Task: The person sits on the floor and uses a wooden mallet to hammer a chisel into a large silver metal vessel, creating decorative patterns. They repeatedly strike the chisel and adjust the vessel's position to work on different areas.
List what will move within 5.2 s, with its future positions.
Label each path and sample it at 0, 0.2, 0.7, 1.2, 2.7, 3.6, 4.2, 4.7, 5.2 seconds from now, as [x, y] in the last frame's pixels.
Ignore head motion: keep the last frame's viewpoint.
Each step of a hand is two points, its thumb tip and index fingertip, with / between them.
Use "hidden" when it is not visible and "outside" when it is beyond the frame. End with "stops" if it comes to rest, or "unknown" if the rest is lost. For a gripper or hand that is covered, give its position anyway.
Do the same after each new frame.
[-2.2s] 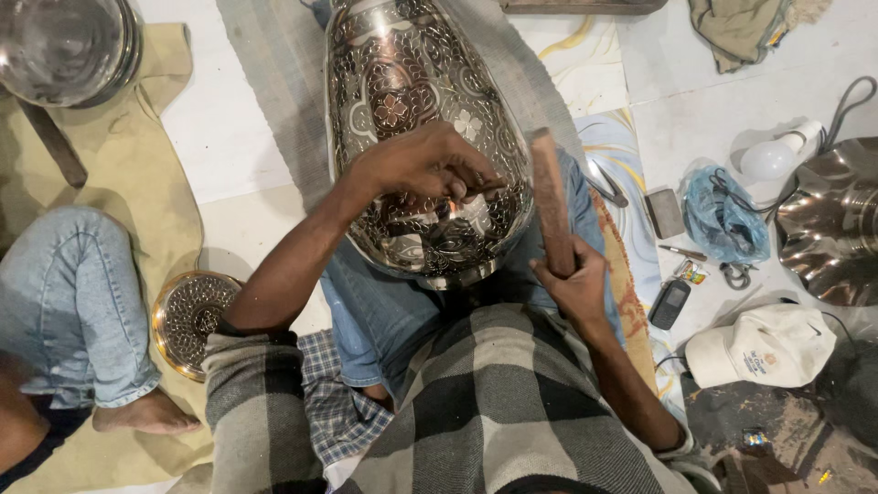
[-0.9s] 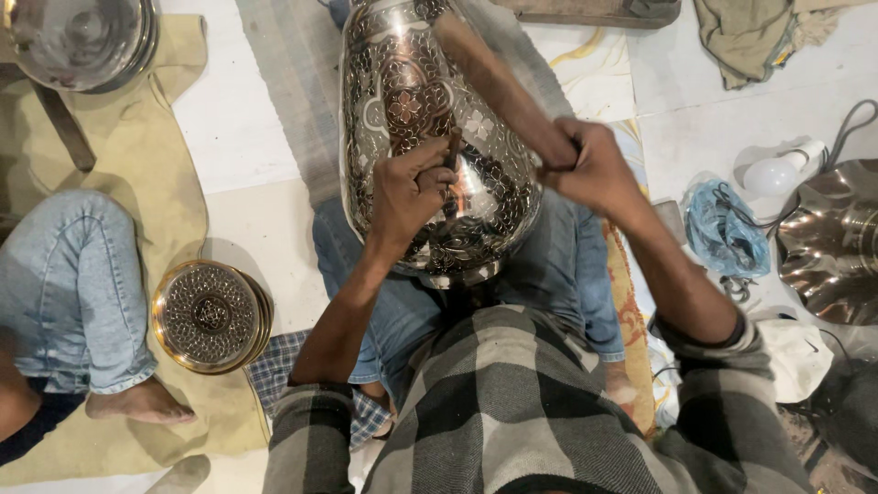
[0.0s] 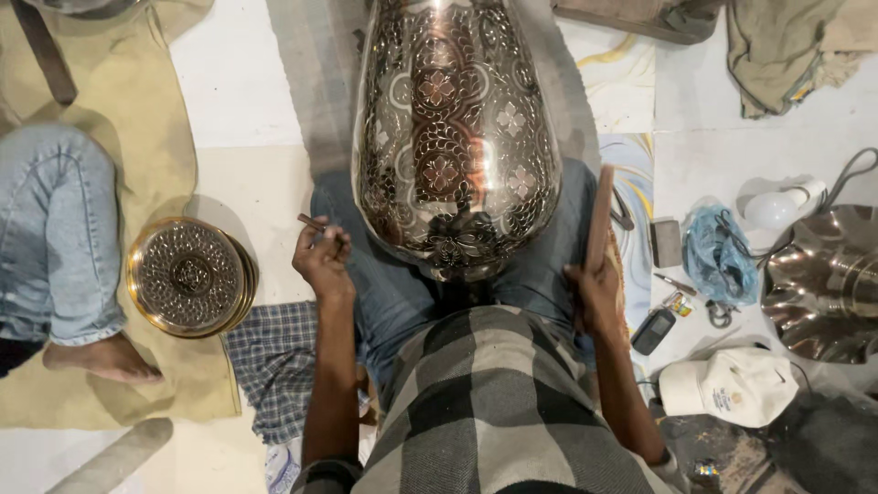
large engraved silver vessel: [456, 130] [456, 130] [445, 146] [434, 128] [429, 147] stops
wooden mallet stick: [598, 231] [589, 281] [575, 314] [575, 314] [579, 289] [542, 198] [338, 213] [356, 204] [330, 184]
small metal chisel: [316, 225] [334, 233] hidden hidden [365, 240] [395, 214] [415, 216] [419, 216] [409, 208]
left hand: [329, 224]/[325, 214] [325, 212]/[334, 210] [349, 107]/[377, 110] [379, 110]/[405, 113] [362, 237]/[362, 227] [414, 219]/[398, 199] [400, 224]/[398, 205] [405, 225]/[409, 216] [404, 229]/[414, 212]
right hand: [571, 264]/[593, 242] [574, 315]/[595, 318] [573, 237]/[580, 222] [541, 53]/[517, 64] [577, 303]/[602, 287] [538, 267]/[549, 235] [458, 201]/[443, 174] [456, 181]/[450, 161] [453, 190]/[452, 158]

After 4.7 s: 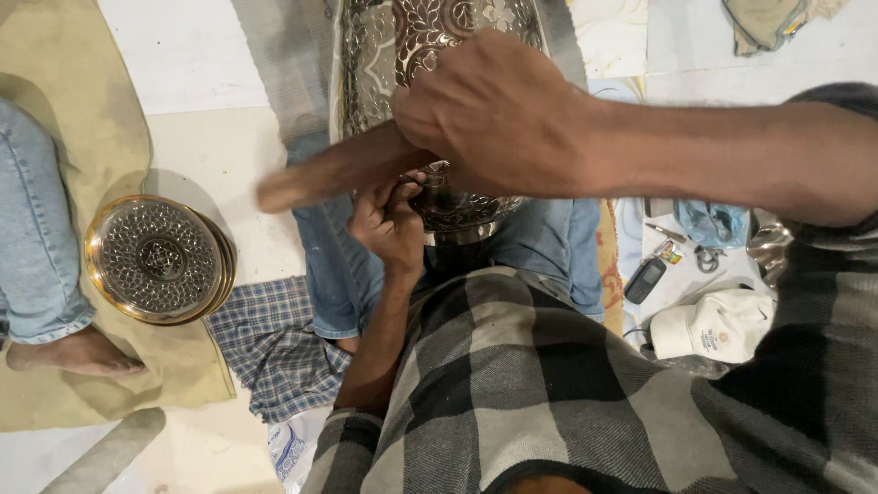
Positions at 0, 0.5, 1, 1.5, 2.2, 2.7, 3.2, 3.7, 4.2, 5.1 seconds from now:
wooden mallet stick: [359, 162] [325, 138] [378, 168] [367, 167] [387, 182] [428, 196] [413, 181] [490, 124] [403, 133] [407, 165]
small metal chisel: [412, 177] [400, 169] hidden hidden hidden hidden hidden [387, 166] [410, 162] [424, 173]
left hand: [397, 187]/[401, 177] [396, 192]/[406, 173] [404, 192]/[409, 170] [407, 187]/[416, 166] [411, 200]/[422, 191] [414, 205]/[429, 189] [419, 202]/[435, 185] [399, 179]/[385, 159] [401, 168]/[407, 140] [413, 169]/[438, 158]
right hand: [455, 134]/[448, 110] [451, 144]/[450, 108] [470, 168]/[460, 112] [490, 163]/[478, 116] [516, 182]/[498, 140] [548, 205]/[544, 159] [560, 196]/[556, 170] [526, 213]/[534, 172] [532, 228]/[519, 177] [557, 214]/[557, 172]

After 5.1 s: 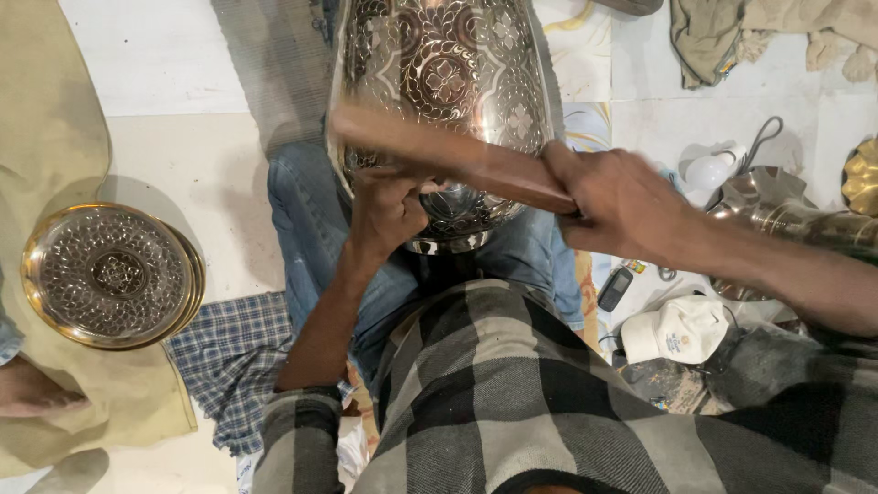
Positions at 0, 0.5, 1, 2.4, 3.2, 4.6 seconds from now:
wooden mallet stick: [460, 155] [372, 109] [398, 150] [540, 239] [432, 174] [401, 152]
small metal chisel: [428, 178] [411, 170] hidden [483, 208] hidden hidden
left hand: [416, 175]/[444, 164] [403, 187]/[404, 159] [409, 180]/[422, 162] [432, 189]/[477, 198] [408, 193]/[421, 179] [411, 202]/[434, 178]
right hand: [561, 218]/[563, 177] [513, 184]/[483, 134] [528, 170]/[498, 139] [540, 270]/[561, 259] [571, 201]/[559, 175] [548, 196]/[540, 176]

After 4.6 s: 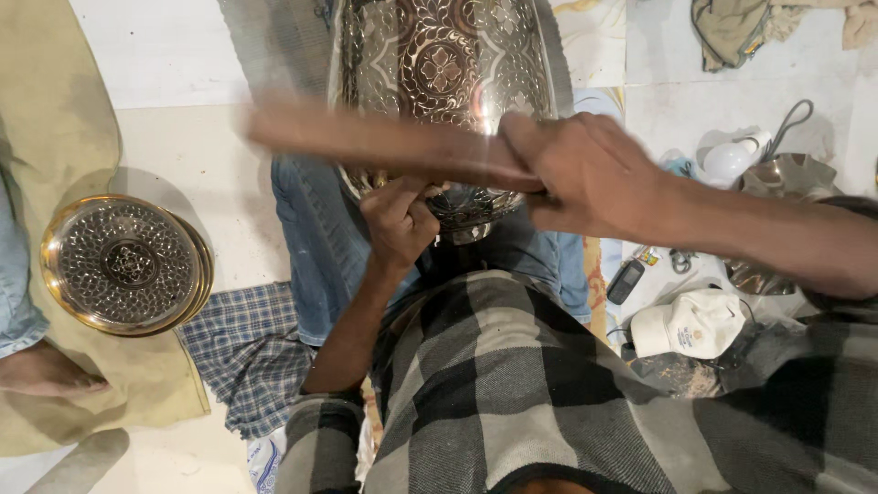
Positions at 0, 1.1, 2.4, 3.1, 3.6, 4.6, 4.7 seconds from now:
wooden mallet stick: [398, 144] [508, 274] [406, 164] [411, 169] [464, 174] [477, 184] [464, 194]
left hand: [411, 195]/[433, 170] [444, 202]/[485, 221] [408, 193]/[415, 176] [414, 204]/[433, 175] [431, 207]/[467, 182] [426, 213]/[445, 191] [420, 215]/[433, 195]
right hand: [549, 189]/[540, 168] [514, 284]/[536, 260] [552, 201]/[541, 164] [556, 206]/[545, 171] [559, 234]/[564, 194] [581, 246]/[579, 211] [582, 233]/[579, 197]

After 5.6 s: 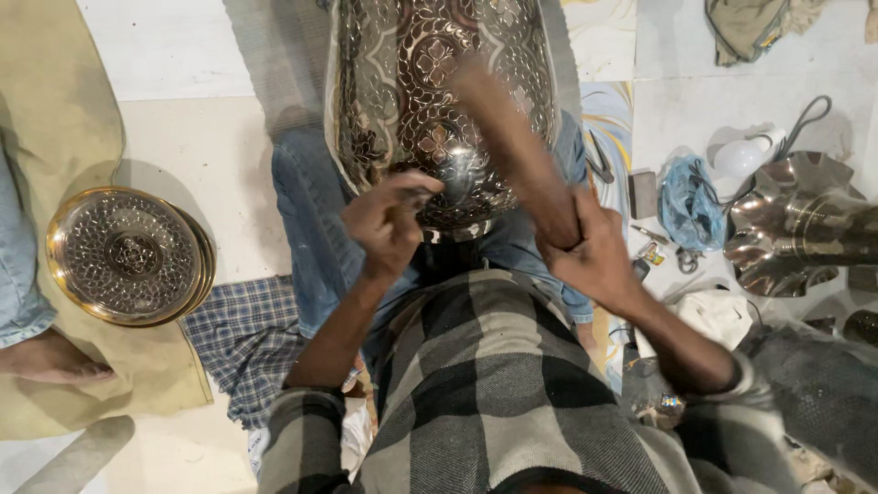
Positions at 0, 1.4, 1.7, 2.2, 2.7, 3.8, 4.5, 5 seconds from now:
wooden mallet stick: [519, 154] [326, 177] [401, 157] [456, 118] [596, 236] [400, 133] [401, 174] [387, 163]
small metal chisel: [417, 195] hidden hidden [458, 171] [497, 195] [407, 176] [417, 188] [424, 197]
left hand: [417, 180]/[426, 175] [420, 179]/[416, 167] [422, 179]/[425, 157] [436, 169]/[469, 151] [457, 169]/[504, 186] [412, 182]/[416, 170] [420, 194]/[421, 184] [422, 197]/[422, 183]
right hand: [545, 241]/[554, 205] [500, 159]/[445, 112] [533, 153]/[511, 124] [572, 192]/[568, 150] [550, 261]/[570, 243] [520, 173]/[498, 134] [533, 171]/[506, 131] [539, 178]/[513, 131]

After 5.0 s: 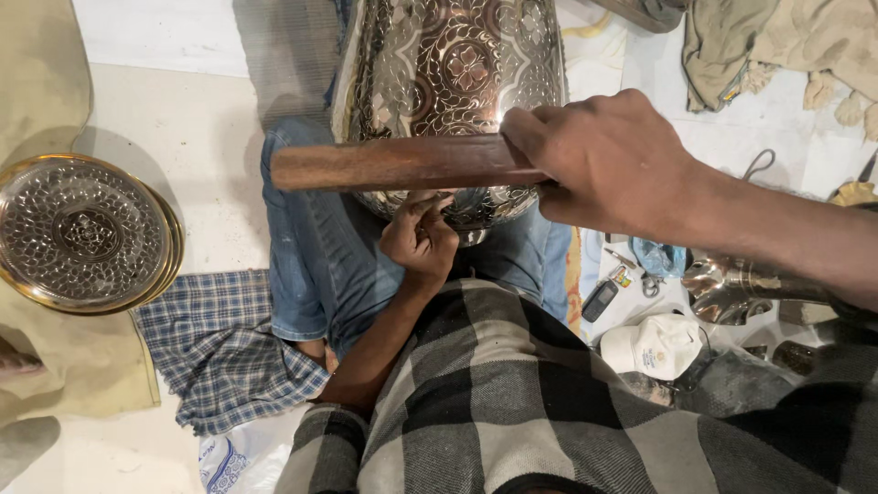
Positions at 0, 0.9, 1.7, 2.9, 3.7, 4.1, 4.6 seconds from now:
wooden mallet stick: [412, 162] [424, 184] [571, 191] [430, 151] [410, 182] [397, 195] [434, 169]
small metal chisel: [432, 200] hidden [506, 198] [425, 193] hidden hidden hidden
left hand: [428, 201]/[432, 187] [435, 207]/[443, 194] [493, 203]/[514, 188] [427, 193]/[427, 172] [429, 205]/[430, 191] [434, 212]/[437, 200] [429, 204]/[440, 201]
right hand: [560, 193]/[543, 144] [557, 188]/[538, 163] [565, 255]/[581, 227] [545, 200]/[531, 161] [561, 197]/[548, 163] [553, 201]/[541, 171] [585, 212]/[576, 180]

